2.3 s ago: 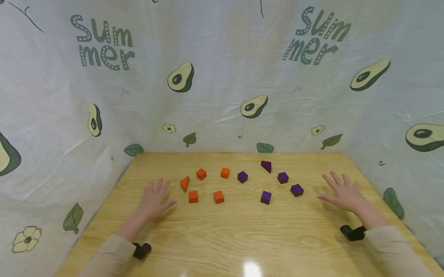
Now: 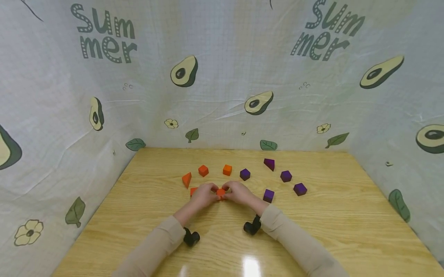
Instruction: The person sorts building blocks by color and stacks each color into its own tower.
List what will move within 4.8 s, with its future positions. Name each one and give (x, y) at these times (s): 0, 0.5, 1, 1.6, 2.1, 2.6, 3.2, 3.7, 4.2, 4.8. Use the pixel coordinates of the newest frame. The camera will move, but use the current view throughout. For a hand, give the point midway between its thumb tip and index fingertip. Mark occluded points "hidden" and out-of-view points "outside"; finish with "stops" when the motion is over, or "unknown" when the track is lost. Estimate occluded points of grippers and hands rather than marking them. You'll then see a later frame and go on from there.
orange cube block: (221, 194) (225, 194) (230, 193) stops
orange cube block: (194, 192) (194, 192) (194, 192) (194, 192) (194, 192) (195, 192) (196, 193) (208, 191) (220, 193) (222, 194)
left hand: (220, 195) (225, 195) (229, 195) (230, 195) (201, 187) (193, 193) (195, 195) (209, 193) (220, 194) (223, 195)
right hand: (223, 195) (227, 196) (232, 197) stops

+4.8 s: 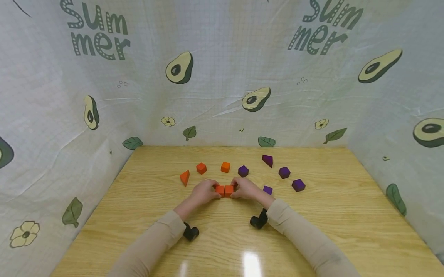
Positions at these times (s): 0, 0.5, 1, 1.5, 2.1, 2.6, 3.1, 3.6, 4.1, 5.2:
orange cube block: (201, 168) (201, 168) (201, 168) (201, 168) (201, 168) (201, 168) (202, 167) (202, 167) (203, 169) (220, 178)
left hand: (221, 193) (222, 193) (222, 193) (222, 193) (216, 180) (203, 168) (202, 168) (201, 169) (204, 170) (221, 179)

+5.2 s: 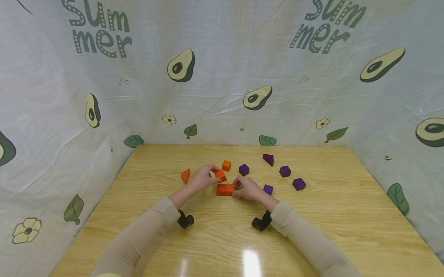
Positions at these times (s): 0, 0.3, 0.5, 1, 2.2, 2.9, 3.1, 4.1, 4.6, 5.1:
orange cube block: (221, 176) (226, 180) (228, 181) stops
left hand: (222, 177) (227, 181) (229, 183) (231, 185) (230, 185) (230, 185) (230, 184) (228, 189) (228, 189) (228, 182)

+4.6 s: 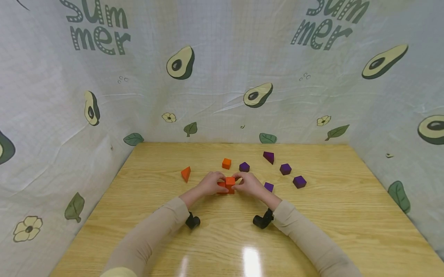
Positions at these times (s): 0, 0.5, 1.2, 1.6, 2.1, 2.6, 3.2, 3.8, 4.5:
bright orange cube block: (226, 164) (226, 164) (227, 164) (227, 165) (225, 165) (221, 168) (220, 178) (221, 182) (221, 182)
left hand: (228, 188) (228, 180) (228, 165) (227, 168) (226, 165) (221, 167) (221, 179) (222, 181) (220, 186)

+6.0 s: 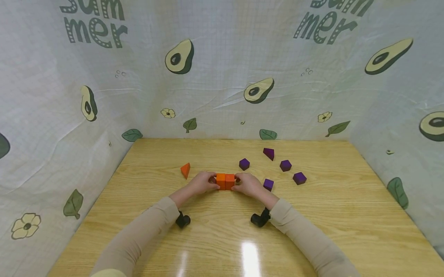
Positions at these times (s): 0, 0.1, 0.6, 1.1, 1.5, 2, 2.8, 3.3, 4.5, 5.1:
left hand: (220, 184) (220, 185) (220, 186) (220, 185) (220, 185) (220, 185) (208, 174) (187, 167) (188, 173) (197, 168)

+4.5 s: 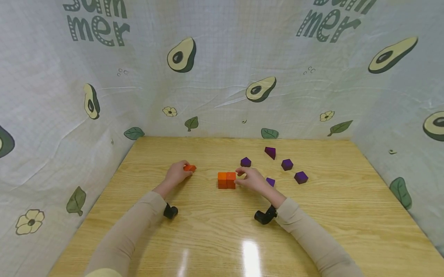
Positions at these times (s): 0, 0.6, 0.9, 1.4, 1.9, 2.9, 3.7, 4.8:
orange triangular block: (189, 168) (195, 165) (202, 165) (209, 163) (222, 167) (226, 172) stops
left hand: (190, 171) (198, 167) (205, 166) (214, 163) (224, 165) (228, 171) (225, 173) (222, 174)

